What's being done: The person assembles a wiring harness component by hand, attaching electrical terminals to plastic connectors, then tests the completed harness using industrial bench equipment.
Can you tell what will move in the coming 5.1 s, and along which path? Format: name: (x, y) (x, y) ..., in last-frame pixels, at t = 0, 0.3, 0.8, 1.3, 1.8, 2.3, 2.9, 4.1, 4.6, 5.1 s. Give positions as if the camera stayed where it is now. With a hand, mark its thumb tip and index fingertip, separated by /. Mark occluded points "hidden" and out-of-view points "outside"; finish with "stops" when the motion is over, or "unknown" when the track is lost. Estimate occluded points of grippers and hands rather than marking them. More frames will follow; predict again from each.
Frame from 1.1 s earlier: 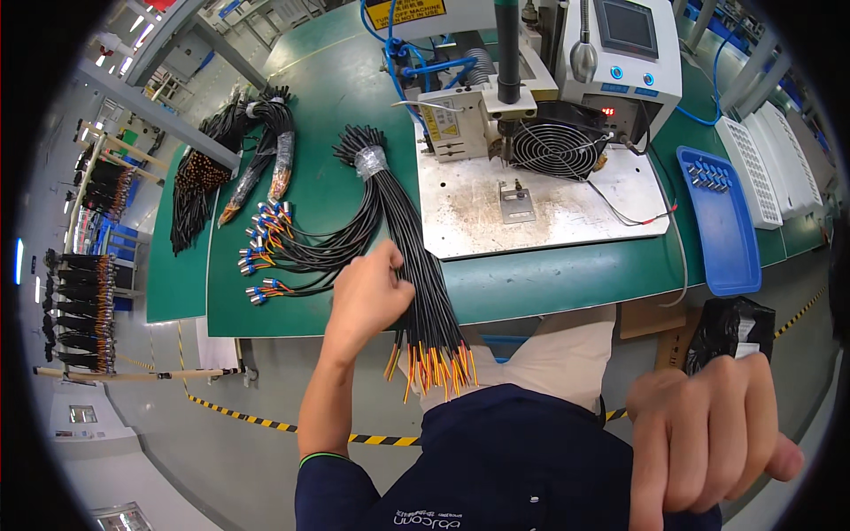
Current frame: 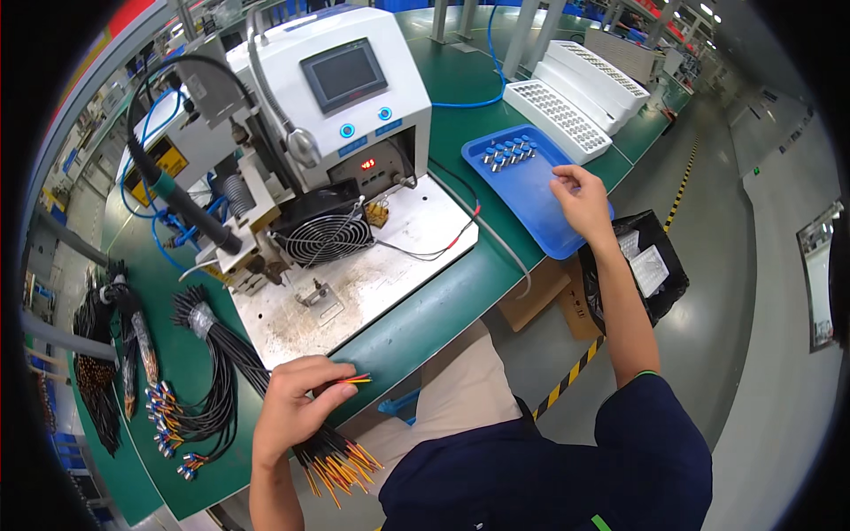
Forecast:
black cable with red and yellow leads: (332, 382) (337, 369) (312, 367) (304, 355) (282, 333) (277, 310) stops
blue and silver connector: (531, 153) (545, 157) (518, 166) (380, 293) (313, 293) (316, 280) stops
left hand: (347, 388)/(347, 373) (340, 375)/(344, 371) (307, 363)/(307, 360) (286, 333)/(289, 337) (277, 308)/(284, 315) (285, 301)/(293, 308) (294, 304)/(298, 302) stops
right hand: (548, 184)/(552, 173) (537, 161)/(542, 144) (514, 173)/(518, 162) (378, 301)/(374, 290) (317, 290)/(310, 280) stops

